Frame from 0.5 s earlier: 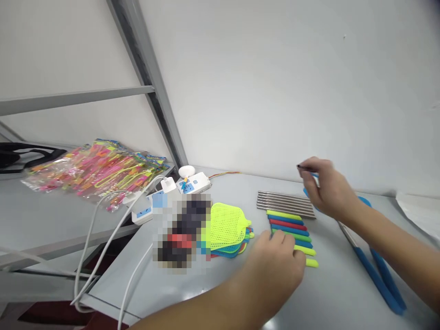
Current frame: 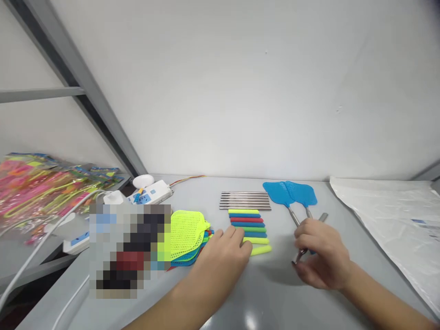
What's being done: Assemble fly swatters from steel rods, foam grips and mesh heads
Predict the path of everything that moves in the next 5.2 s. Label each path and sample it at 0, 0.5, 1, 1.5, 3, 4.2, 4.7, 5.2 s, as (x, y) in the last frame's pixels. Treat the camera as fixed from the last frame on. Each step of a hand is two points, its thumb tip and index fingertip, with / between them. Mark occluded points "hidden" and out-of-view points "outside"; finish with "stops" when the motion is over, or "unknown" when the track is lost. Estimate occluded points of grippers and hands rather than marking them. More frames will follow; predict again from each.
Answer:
telescopic steel rod: (309, 239) (296, 237) (292, 228) (300, 222) (330, 229) (322, 240) (324, 240) (298, 251)
blue foam grip: (253, 235) (253, 235) (252, 236) (258, 225) (272, 266) (277, 269) (276, 267) (275, 271)
left hand: (238, 254)/(241, 258) (243, 250)/(241, 249) (241, 252)/(243, 257) (243, 247)/(242, 253) (276, 272)/(276, 279) (283, 277)/(276, 279) (281, 276)/(278, 277) (284, 281)/(287, 268)
right hand: (293, 258)/(294, 254) (269, 259)/(283, 254) (269, 234)/(269, 237) (279, 230)/(276, 228) (377, 201)/(350, 248) (354, 175)/(363, 257) (341, 185)/(358, 264) (304, 220)/(303, 264)

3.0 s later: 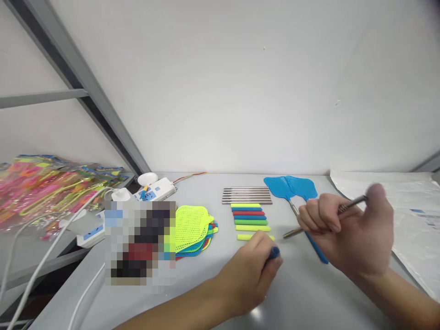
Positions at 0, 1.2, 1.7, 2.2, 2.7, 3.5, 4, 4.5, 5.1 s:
telescopic steel rod: (326, 216) (316, 223) (318, 223) (296, 236) (294, 239) (310, 225) (309, 219) (309, 221) (306, 227)
blue foam grip: (273, 253) (277, 256) (277, 254) (275, 258) (275, 260) (281, 250) (284, 240) (285, 245) (287, 251)
left hand: (277, 259)/(277, 265) (283, 264)/(277, 266) (282, 262)/(279, 264) (284, 267)/(287, 255) (288, 267)/(291, 264) (284, 270)/(275, 267) (276, 258)/(260, 266) (276, 267)/(260, 275) (279, 266)/(268, 279)
right hand: (370, 189)/(344, 233) (344, 163)/(352, 236) (334, 173)/(348, 242) (301, 207)/(300, 248) (288, 221)/(292, 260) (308, 198)/(308, 229) (321, 190)/(310, 216) (318, 193)/(308, 218) (304, 202)/(306, 223)

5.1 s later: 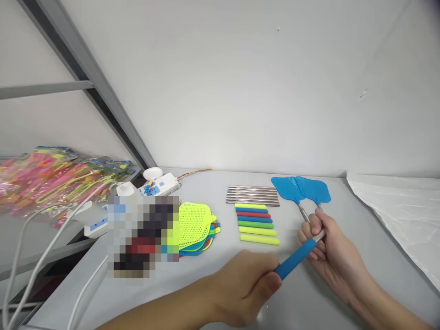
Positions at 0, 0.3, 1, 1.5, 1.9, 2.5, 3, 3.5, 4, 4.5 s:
telescopic steel rod: (318, 237) (320, 236) (275, 239) (279, 250) (282, 260) (279, 249) (276, 247) (274, 249) stops
blue foam grip: (294, 260) (294, 254) (258, 301) (258, 300) (251, 297) (249, 292) (250, 287) (248, 288) (240, 302) (233, 302)
lime mesh swatter head: (192, 224) (192, 224) (192, 224) (190, 232) (264, 173) (302, 201) (308, 204) (304, 209) (310, 215) (311, 215)
left hand: (285, 280)/(271, 290) (282, 271)/(274, 287) (280, 255)/(278, 277) (290, 283)/(290, 296) (286, 287)/(282, 286) (284, 257)/(271, 276) (282, 252)/(270, 273) (279, 252)/(265, 275) (282, 254)/(267, 275) (280, 255)/(269, 279)
right hand: (317, 206)/(318, 230) (317, 209)/(321, 232) (271, 178)/(261, 184) (192, 259)/(184, 236) (278, 186)/(277, 178) (309, 211)/(311, 236) (308, 217)/(311, 246) (303, 221)/(313, 254) (296, 220)/(303, 235) (298, 225)/(310, 250)

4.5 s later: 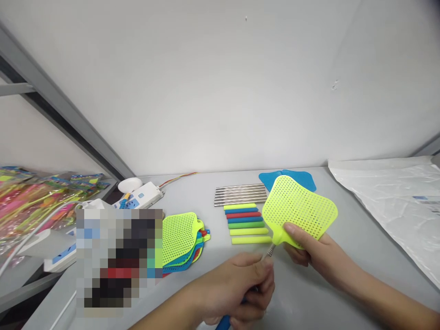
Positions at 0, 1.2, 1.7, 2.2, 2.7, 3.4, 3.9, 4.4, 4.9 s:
telescopic steel rod: (269, 254) (277, 236) (300, 229) (309, 219) (331, 216) (325, 212) (336, 199) (341, 196) (344, 195)
blue foam grip: (226, 322) (218, 326) outside (208, 329) outside (204, 328) outside (204, 329) outside
lime mesh swatter head: (299, 211) (318, 184) (373, 163) (403, 145) (427, 135) outside outside outside outside
left hand: (272, 258)/(264, 287) (272, 249)/(268, 271) (276, 254)/(272, 282) (277, 257)/(269, 283) (281, 259)/(272, 291) (276, 260)/(268, 287) (272, 257)/(265, 284) (273, 259)/(265, 285) (273, 260)/(273, 287)
right hand: (286, 223)/(302, 247) (311, 189)/(318, 212) (308, 199)/(324, 229) (333, 178)/(331, 200) (316, 197)/(321, 227) (286, 217)/(302, 249) (332, 182)/(337, 211) (312, 193)/(328, 218) (289, 211)/(305, 239)

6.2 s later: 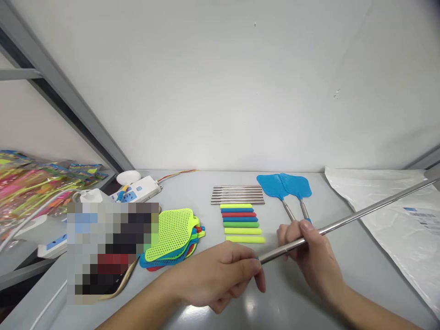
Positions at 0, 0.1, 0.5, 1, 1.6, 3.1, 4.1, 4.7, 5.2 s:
telescopic steel rod: (340, 223) (339, 215) (336, 211) (342, 226) (315, 215) (263, 232) (363, 200) (323, 216) (254, 261)
blue foam grip: hidden hidden hidden hidden hidden hidden (351, 254) (350, 277) outside
lime mesh swatter head: hidden hidden hidden hidden (432, 168) (326, 199) (388, 153) (306, 175) (224, 201)
left hand: (260, 260)/(259, 286) (260, 257)/(258, 283) (254, 253)/(255, 281) (261, 262)/(266, 291) (249, 242)/(252, 267) (247, 238)/(252, 265) (262, 254)/(278, 268) (271, 270)/(266, 277) (247, 230)/(257, 242)
right hand: (300, 218)/(297, 252) (293, 219)/(276, 241) (337, 195)/(318, 197) (292, 230)/(256, 240) (321, 197)/(291, 196) (316, 203)/(291, 202) (349, 211)/(343, 226) (318, 223)/(319, 233) (247, 271)/(265, 289)

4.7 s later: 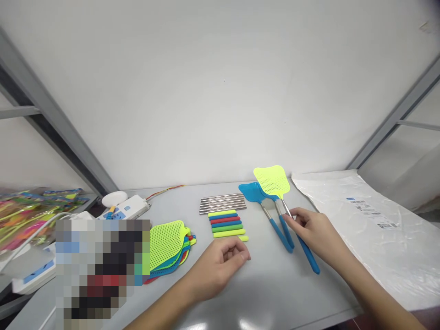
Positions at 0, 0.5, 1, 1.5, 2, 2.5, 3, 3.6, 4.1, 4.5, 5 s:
telescopic steel rod: (287, 210) (238, 250) (221, 252) (222, 266) (228, 264) (234, 268) (218, 262) (168, 298) (166, 251) (165, 233) (161, 230)
blue foam grip: (307, 251) (260, 299) (200, 308) (196, 297) (193, 301) (188, 309) outside outside hidden hidden hidden
lime mesh swatter head: (272, 181) (211, 206) (239, 205) (260, 225) (263, 229) (272, 232) (253, 223) (226, 173) (187, 228) (194, 223) (200, 220)
left hand: (250, 254)/(249, 263) (230, 225)/(239, 236) (230, 226)/(227, 250) (243, 249)/(236, 269) (247, 248)/(240, 269) (252, 255)/(245, 277) (238, 247)/(241, 269) (180, 275)/(177, 307) (171, 267)/(164, 249) (166, 248)/(164, 242) (167, 240)/(163, 240)
right hand: (283, 216)/(287, 224) (233, 259)/(247, 270) (248, 210)/(246, 221) (262, 205)/(254, 197) (264, 218)/(264, 225) (281, 221)/(275, 228) (267, 232)/(242, 233) (229, 193)/(211, 186) (185, 238)/(182, 230) (182, 251)/(183, 238) (182, 256)/(188, 254)

